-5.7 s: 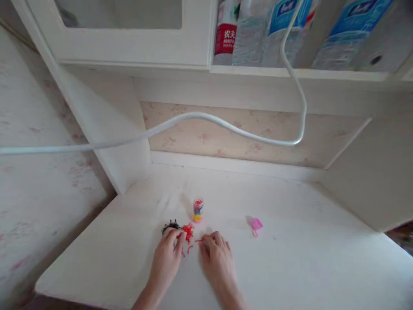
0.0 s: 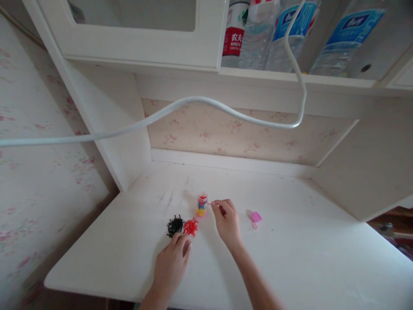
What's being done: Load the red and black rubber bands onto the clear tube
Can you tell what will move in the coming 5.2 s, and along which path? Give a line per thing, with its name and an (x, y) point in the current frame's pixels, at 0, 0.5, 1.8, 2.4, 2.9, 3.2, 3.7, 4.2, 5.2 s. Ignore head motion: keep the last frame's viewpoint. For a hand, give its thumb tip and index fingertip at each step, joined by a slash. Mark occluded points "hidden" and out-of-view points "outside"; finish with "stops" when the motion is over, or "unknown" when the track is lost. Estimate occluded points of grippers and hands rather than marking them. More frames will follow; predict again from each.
red rubber band: (208, 203) (202, 195) hidden hidden hidden hidden hidden hidden hidden
red rubber band: hidden hidden hidden (186, 234) (199, 199) (205, 192) (205, 196) hidden hidden
left hand: (186, 243)/(188, 242) (183, 244)/(190, 238) (184, 243)/(187, 245) (183, 241)/(187, 237) (197, 201)/(196, 199) (202, 192)/(202, 192) (203, 193)/(205, 193) (191, 207)/(192, 206) (185, 234)/(186, 232)
right hand: (215, 203)/(211, 205) (206, 193)/(203, 195) (215, 206)/(206, 199) (224, 242)/(215, 236) (222, 244)/(212, 241) (221, 242)/(213, 241) (221, 241)/(213, 241) (220, 241)/(212, 240) (203, 228)/(199, 231)

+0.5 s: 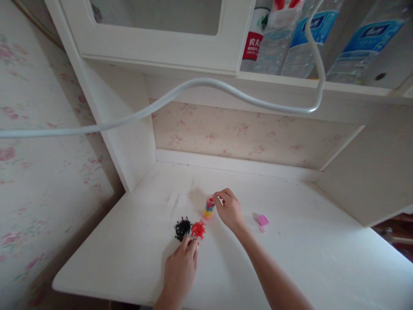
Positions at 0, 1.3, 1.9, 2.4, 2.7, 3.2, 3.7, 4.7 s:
red rubber band: hidden hidden (196, 237) (210, 202) (215, 195) (216, 198) hidden hidden
left hand: (193, 247)/(199, 241) (194, 246)/(197, 248) (194, 244)/(197, 240) (209, 204)/(207, 202) (213, 195)/(213, 195) (214, 196)/(215, 196) (203, 209)/(202, 209) (195, 237)/(195, 234)
right hand: (216, 196)/(213, 197) (226, 209)/(217, 201) (234, 245)/(224, 240) (232, 248)/(222, 244) (231, 246)/(222, 244) (231, 245)/(223, 244) (230, 244)/(222, 243) (213, 231)/(208, 234)

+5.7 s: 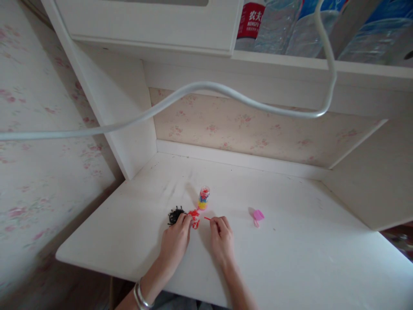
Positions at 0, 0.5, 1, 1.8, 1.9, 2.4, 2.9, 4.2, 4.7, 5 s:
red rubber band: (207, 219) (213, 192) (206, 189) hidden hidden hidden hidden hidden hidden hidden
red rubber band: hidden hidden hidden (188, 220) (189, 221) (202, 208) (204, 189) hidden hidden hidden
left hand: (187, 225)/(192, 219) (186, 225)/(190, 219) (187, 227)/(191, 224) (186, 226)/(189, 220) (187, 224)/(189, 221) (198, 208)/(200, 210) (201, 189)/(202, 190) (184, 234)/(187, 237) (180, 229)/(182, 225) (182, 226)/(185, 225)
right hand: (214, 220)/(208, 224) (220, 195)/(216, 195) (210, 189)/(207, 188) (200, 235)/(198, 228) (197, 235)/(197, 228) (203, 225)/(200, 229) (206, 225)/(200, 228) (209, 230)/(205, 230) (207, 229)/(202, 231) (209, 225)/(205, 227)

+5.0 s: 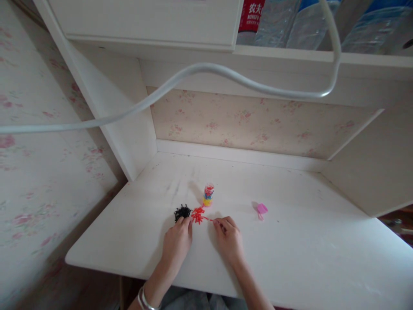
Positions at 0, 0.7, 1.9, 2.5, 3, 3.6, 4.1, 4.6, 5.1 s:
red rubber band: (210, 220) (213, 184) hidden hidden hidden hidden hidden hidden hidden
red rubber band: hidden hidden hidden (194, 217) (202, 197) (211, 186) hidden hidden hidden
red rubber band: hidden hidden hidden (205, 219) (212, 216) (213, 216) (215, 214) (213, 189) (211, 187)
left hand: (189, 224)/(191, 222) (194, 226)/(197, 221) (195, 224)/(195, 226) (192, 220)/(194, 220) (201, 199)/(201, 199) (210, 186)/(210, 186) (195, 211)/(196, 211) (189, 232)/(192, 234) (187, 233)/(191, 236)
right hand: (216, 221)/(212, 223) (218, 184)/(215, 185) (219, 184)/(216, 188) (211, 222)/(207, 221) (218, 217)/(213, 218) (218, 217)/(213, 218) (220, 215)/(215, 216) (220, 189)/(216, 191) (215, 187)/(211, 188)

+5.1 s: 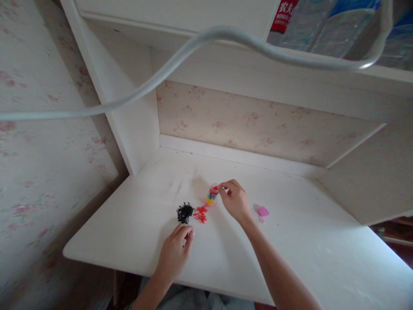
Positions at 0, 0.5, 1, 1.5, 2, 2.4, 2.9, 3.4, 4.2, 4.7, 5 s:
red rubber band: hidden hidden hidden hidden hidden (208, 219) (206, 221) (207, 221) (225, 189) (217, 187) (216, 186)
left hand: (192, 232)/(195, 235) (193, 233)/(196, 235) (193, 234)/(196, 237) (205, 225)/(202, 225) (206, 222)/(202, 220) (203, 222)/(201, 221) (197, 221)/(194, 223) (195, 223)/(195, 222) (192, 226)/(193, 227) stops
right hand: (222, 188)/(218, 188) (219, 186)/(217, 184) (219, 182)/(219, 180) (221, 223)/(215, 225) (219, 224)/(215, 227) (211, 228)/(210, 223) (213, 223)/(210, 224) (212, 224)/(208, 223) (232, 192)/(228, 193) (222, 186)/(218, 186) (221, 186)/(216, 186)

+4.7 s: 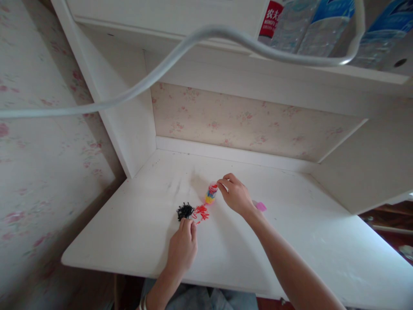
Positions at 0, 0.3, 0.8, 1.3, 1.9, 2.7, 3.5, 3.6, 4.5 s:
red rubber band: (194, 218) (195, 219) (195, 218) (208, 201) (216, 182) (216, 184) hidden hidden hidden
left hand: (193, 224)/(194, 227) (193, 224)/(195, 227) (194, 224)/(195, 227) (203, 203)/(204, 204) (214, 181)/(214, 182) (206, 186)/(215, 184) (205, 187)/(215, 184) (204, 189)/(212, 184) (203, 220)/(201, 219)
right hand: (220, 184)/(216, 184) (219, 184)/(215, 184) (227, 193)/(222, 190) (231, 225)/(225, 223) (232, 226)/(225, 225) (232, 225)/(225, 224) (224, 225)/(218, 220) (218, 226)/(213, 219) (225, 205)/(220, 206)

